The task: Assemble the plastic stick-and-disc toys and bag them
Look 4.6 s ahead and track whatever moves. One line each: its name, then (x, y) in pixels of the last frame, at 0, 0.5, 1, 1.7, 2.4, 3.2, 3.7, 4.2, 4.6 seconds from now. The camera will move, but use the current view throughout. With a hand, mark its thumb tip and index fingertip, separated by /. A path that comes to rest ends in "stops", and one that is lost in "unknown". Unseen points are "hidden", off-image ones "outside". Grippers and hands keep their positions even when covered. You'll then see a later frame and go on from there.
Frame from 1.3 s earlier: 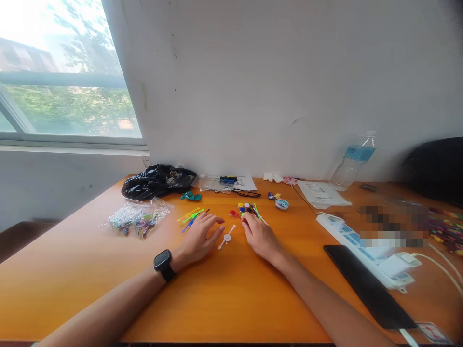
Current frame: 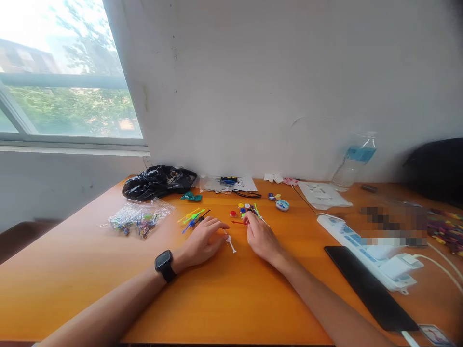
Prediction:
left hand: (227, 236)/(231, 231) (228, 240)/(235, 241) stops

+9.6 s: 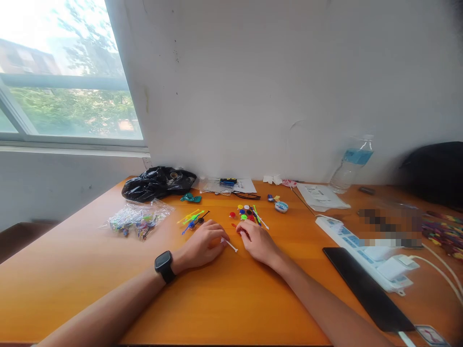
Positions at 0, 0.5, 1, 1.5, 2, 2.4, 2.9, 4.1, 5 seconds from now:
white stick-and-disc toy: (224, 240) (223, 241) (222, 241) (220, 238) (210, 230) (206, 230) (202, 224) stops
red plastic disc: (232, 215) (232, 215) (232, 215) (232, 215) (232, 215) (232, 215) (234, 215) (229, 232) (229, 231)
left hand: (225, 242)/(229, 246) (225, 241)/(231, 246) (223, 242)/(229, 245) (217, 241)/(230, 245) (216, 230)/(218, 235) (212, 230)/(214, 232) (204, 223)/(214, 220) (220, 241)/(229, 226) (222, 231)/(227, 227)
right hand: (243, 231)/(238, 235) (243, 231)/(238, 234) (243, 231)/(238, 235) (246, 231)/(239, 234) (244, 229)/(235, 227) (243, 229)/(234, 224) (242, 229)/(232, 225) (246, 234)/(247, 243) (233, 228)/(227, 230)

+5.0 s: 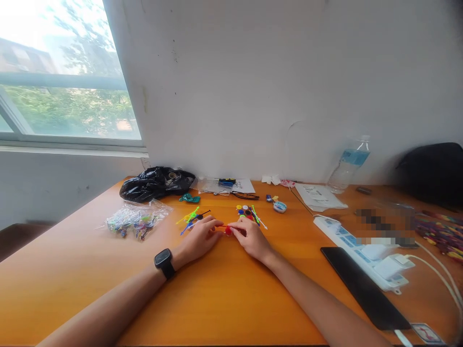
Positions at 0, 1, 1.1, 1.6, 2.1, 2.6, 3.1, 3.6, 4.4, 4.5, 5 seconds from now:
left hand: (221, 231)/(226, 227) (224, 238)/(233, 235) (224, 237)/(232, 234) (224, 238)/(232, 236) (225, 239)/(231, 232) (229, 237)/(226, 240) (229, 239)/(226, 243) (228, 239)/(227, 243) (227, 238)/(225, 243) (228, 238)/(226, 242) (227, 238)/(226, 247)
right hand: (232, 228)/(226, 230) (230, 228)/(228, 232) (231, 227)/(228, 231) (231, 230)/(229, 234) (230, 227)/(228, 229) (228, 234)/(226, 233) (227, 239)/(226, 238) (227, 236)/(227, 235) (229, 237)/(228, 237) stops

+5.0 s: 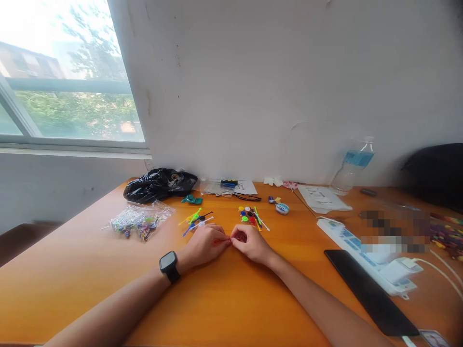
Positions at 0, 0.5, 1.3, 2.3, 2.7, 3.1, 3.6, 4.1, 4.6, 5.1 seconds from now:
white stick-and-disc toy: (202, 225) (202, 225) (202, 224) (203, 225) (204, 226) (208, 230) (214, 235) (217, 243) stops
bunch of colorful stick-and-disc toys: (195, 221) (195, 221) hidden (203, 222) (204, 223) (209, 227) (218, 232) (225, 239) stops
left hand: (230, 240)/(228, 249) (230, 240)/(227, 245) (213, 216)/(215, 215) (213, 221)/(211, 222) (214, 220)/(213, 225) (218, 224)/(220, 227) (229, 242)/(229, 230) (230, 247)/(233, 239) (229, 245)/(236, 243) (230, 246)/(235, 243)
right hand: (231, 241)/(232, 242) (231, 238)/(231, 241) (240, 223)/(256, 231) (250, 220)/(251, 232) (260, 221)/(247, 211) (261, 225)/(255, 230) (252, 234)/(243, 234) (251, 240)/(245, 245) (230, 247)/(223, 228) (228, 248)/(223, 232)

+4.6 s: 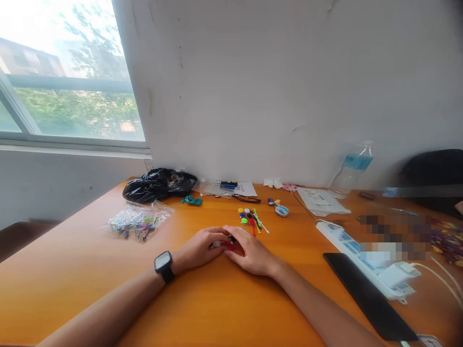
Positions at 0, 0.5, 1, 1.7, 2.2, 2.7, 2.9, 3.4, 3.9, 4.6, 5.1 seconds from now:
white stick-and-disc toy: (216, 244) (216, 242) (217, 243) (219, 244) (213, 247) (220, 247) (222, 247) (233, 252) (245, 257) (246, 260) (247, 262)
red plastic disc: (229, 246) (229, 245) (230, 246) (231, 247) (231, 249) hidden hidden hidden (243, 262) (248, 273) (248, 273)
red plastic stick: (229, 246) (229, 245) (230, 246) (231, 247) (229, 250) hidden hidden hidden hidden (248, 273) (248, 273)
bunch of colorful stick-and-disc toys: (226, 241) (225, 241) (227, 241) (226, 243) (227, 246) (229, 244) (234, 245) (223, 244) (239, 253) (248, 261) (252, 262)
small clear plastic bag: (207, 188) (207, 188) (207, 188) (207, 188) (207, 188) (207, 188) (207, 188) (209, 187) (210, 185) (214, 219) (223, 229)
left hand: (229, 247)/(235, 245) (230, 248)/(234, 244) (229, 248)/(230, 237) (228, 250)/(225, 235) (221, 232)/(221, 235) (232, 247)/(232, 228) (225, 233)/(226, 220) (216, 200)/(216, 194) (207, 181)/(208, 181) (206, 208)/(198, 208) (210, 212)/(200, 216)
right hand: (229, 249)/(223, 230) (228, 249)/(223, 233) (228, 249)/(223, 236) (226, 252)/(225, 243) (229, 261)/(225, 234) (228, 252)/(229, 239) (224, 253)/(230, 238) (220, 264)/(208, 249) (229, 269)/(238, 258) (230, 258)/(241, 248) (244, 217)/(244, 222)

